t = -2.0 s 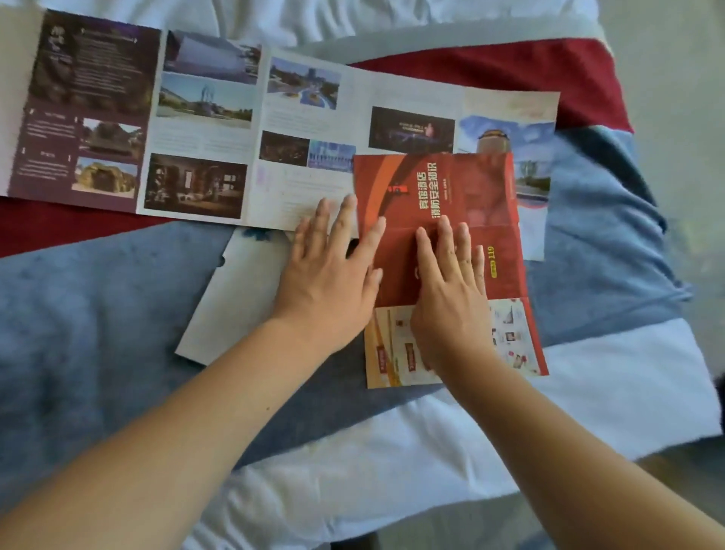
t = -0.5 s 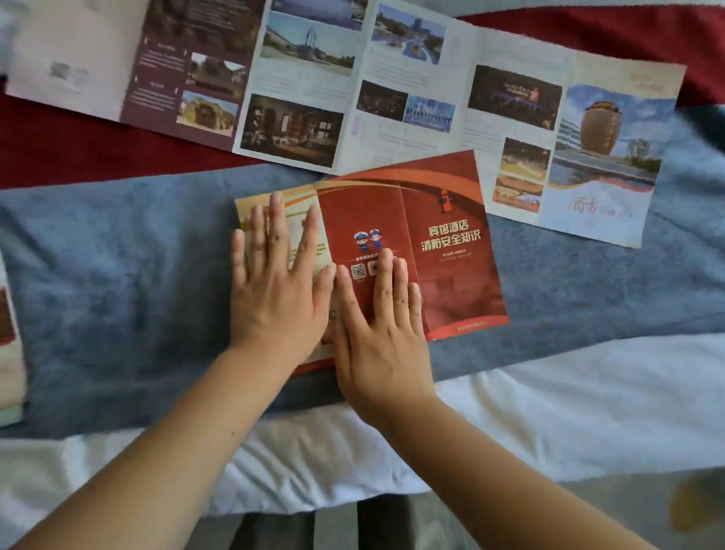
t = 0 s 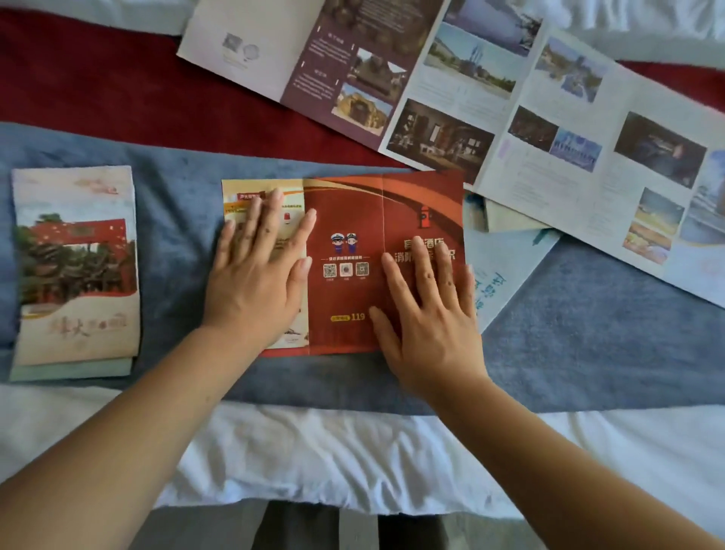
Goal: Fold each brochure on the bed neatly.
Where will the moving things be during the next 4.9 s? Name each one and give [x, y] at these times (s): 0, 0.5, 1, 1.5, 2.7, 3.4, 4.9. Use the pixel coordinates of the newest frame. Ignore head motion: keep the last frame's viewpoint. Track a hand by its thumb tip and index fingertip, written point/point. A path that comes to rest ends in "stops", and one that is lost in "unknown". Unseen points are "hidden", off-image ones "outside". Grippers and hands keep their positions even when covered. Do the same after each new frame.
red fire safety brochure: [344, 264] [321, 261] [321, 255] [327, 256] [263, 265] [209, 262] [271, 254]
left hand: [301, 258]/[305, 209] [296, 285]/[247, 229] [293, 251]/[255, 198] [309, 243]/[257, 190] [250, 277]/[230, 230] [203, 278]/[174, 232] [281, 285]/[260, 236]
right hand: [380, 307]/[395, 256] [360, 307]/[376, 253] [360, 289]/[372, 256] [342, 257]/[365, 207] [311, 265]/[326, 218] [245, 285]/[263, 229] [306, 302]/[309, 255]

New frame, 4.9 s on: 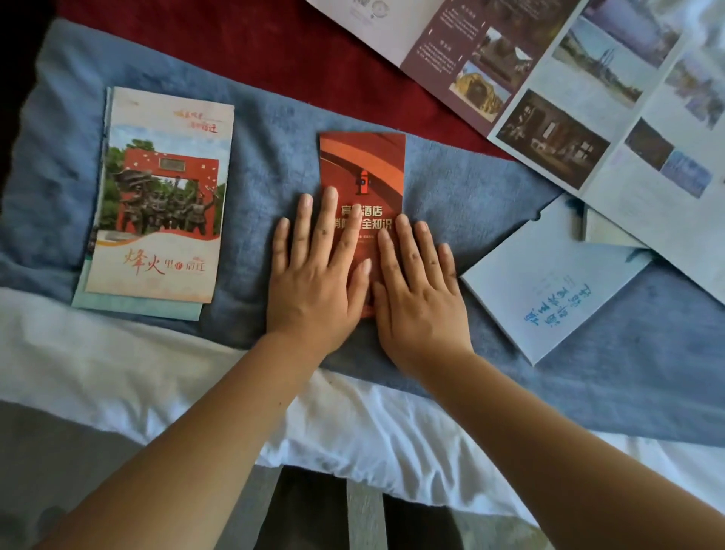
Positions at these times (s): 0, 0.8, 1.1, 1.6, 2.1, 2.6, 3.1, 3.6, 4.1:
red fire safety brochure: [361, 225] [220, 183] [164, 178] [176, 193] [186, 196] [165, 200] stops
long accordion brochure with wine jar cover: [606, 108] [606, 108] [606, 108] [606, 108] [606, 108] [606, 108] [557, 167] [522, 259] [528, 257]
left hand: [363, 258]/[351, 203] [202, 226]/[190, 173] [137, 209]/[137, 169] [191, 254]/[150, 215] [204, 251]/[162, 213] [319, 245]/[304, 192] [532, 237]/[540, 180] [429, 285]/[426, 234] [382, 255]/[367, 201]
right hand: [382, 279]/[392, 232] [238, 258]/[236, 204] [175, 260]/[176, 204] [186, 225]/[183, 138] [197, 228]/[198, 148] [389, 214]/[379, 136] [555, 250]/[575, 203] [520, 366]/[519, 323] [491, 306]/[504, 259]

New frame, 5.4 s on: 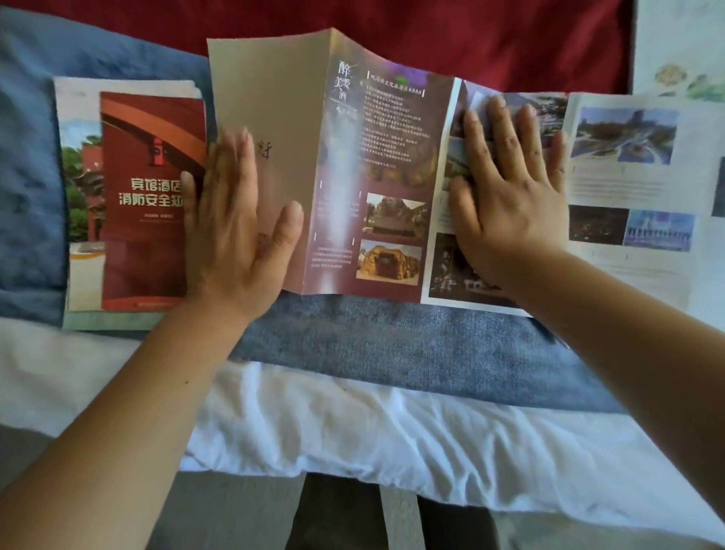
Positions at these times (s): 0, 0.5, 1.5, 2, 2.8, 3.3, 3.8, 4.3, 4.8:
long accordion brochure with wine jar cover: [532, 198] [603, 211] outside [559, 238] [501, 226] [493, 214] [492, 210] [490, 184] [477, 188]
left hand: [291, 198]/[240, 133] [438, 217]/[378, 134] [575, 265]/[566, 195] [386, 266]/[373, 194] [346, 242]/[298, 171] [374, 256]/[313, 174] [383, 231]/[300, 150] [380, 189]/[296, 108] [396, 154]/[318, 79]
right hand: [460, 176]/[479, 111] [562, 231]/[592, 171] [629, 287]/[668, 227] [547, 289]/[570, 226] [534, 259]/[562, 198] [460, 224]/[488, 158] [462, 219]/[490, 158] [469, 173]/[513, 104] [468, 162]/[491, 98]

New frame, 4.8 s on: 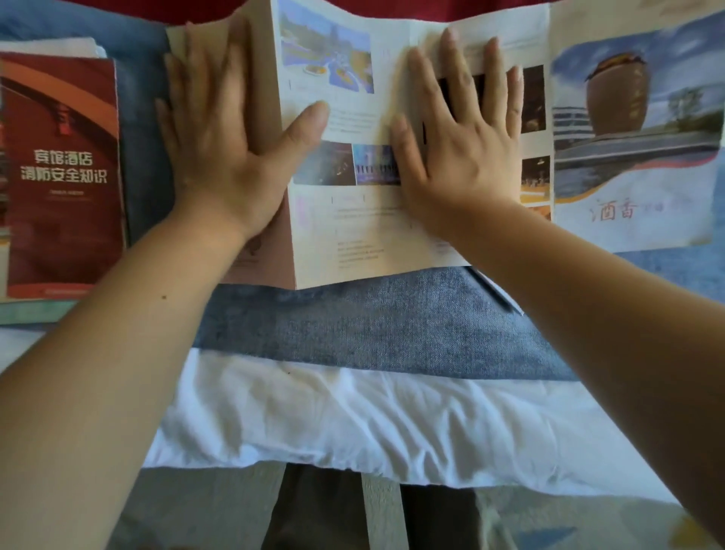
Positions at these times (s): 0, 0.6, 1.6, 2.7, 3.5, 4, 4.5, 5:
long accordion brochure with wine jar cover: [413, 145] [466, 166] [540, 180] [257, 187] outside outside outside [26, 167]
left hand: [317, 109]/[230, 29] [373, 151]/[319, 31] [521, 183]/[519, 101] [234, 172]/[209, 113] outside outside [69, 276]/[31, 223] [134, 259]/[60, 181]
right hand: [407, 119]/[428, 46] [579, 164]/[618, 88] [561, 201]/[575, 140] [319, 198]/[321, 133] [93, 232]/[48, 140] [49, 226]/[20, 149] [39, 221]/[30, 100] [92, 154]/[73, 96]

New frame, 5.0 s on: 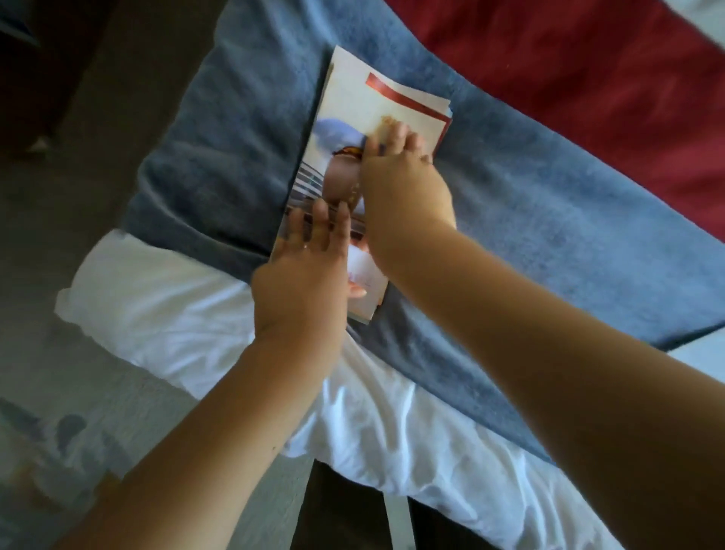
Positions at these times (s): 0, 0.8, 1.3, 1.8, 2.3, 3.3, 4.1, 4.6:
long accordion brochure with wine jar cover: [357, 184] [447, 257] stops
light blue brochure sleeve: [705, 354] [705, 354] [705, 354] [705, 354] [629, 317] [624, 226] [589, 255] [587, 244]
left hand: [364, 278]/[342, 187] [560, 339]/[578, 267] outside outside outside outside [686, 421]/[680, 343] [665, 379]/[628, 277]
right hand: [384, 177]/[385, 116] [669, 306]/[684, 260] outside outside outside outside [719, 374]/outside [706, 347]/outside

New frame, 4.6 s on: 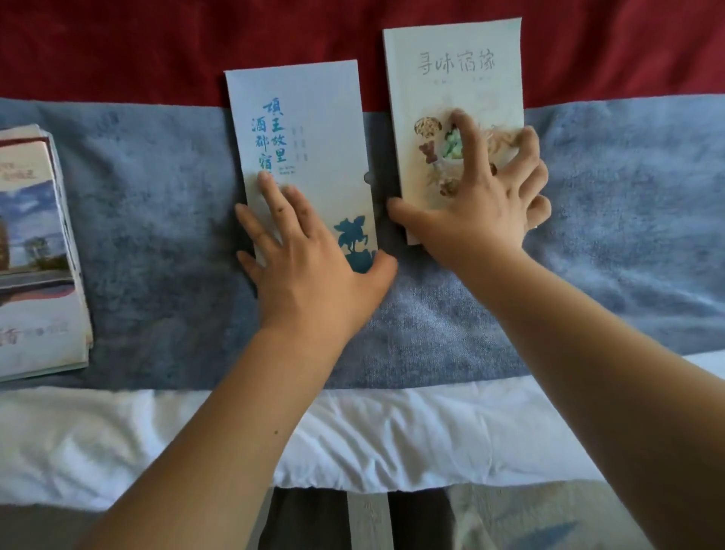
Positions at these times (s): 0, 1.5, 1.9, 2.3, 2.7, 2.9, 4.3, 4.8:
light blue brochure sleeve: [304, 172] [309, 191] [306, 184] [312, 188] [310, 187] [309, 188] [120, 195] outside
cream food guide booklet: [458, 130] [449, 193] [453, 186] [420, 190] [415, 194] [416, 192] [191, 146] outside
left hand: [382, 252]/[285, 185] [371, 267]/[298, 205] [387, 280]/[310, 206] [396, 296]/[313, 211] [365, 296]/[318, 215] [363, 298]/[321, 214] [180, 301]/[110, 204] [37, 360]/outside
right hand: [389, 204]/[455, 115] [452, 235]/[532, 186] [452, 252]/[523, 191] [437, 242]/[484, 168] [441, 233]/[453, 181] [452, 236]/[458, 174] [201, 288]/[200, 200] [44, 353]/[10, 266]

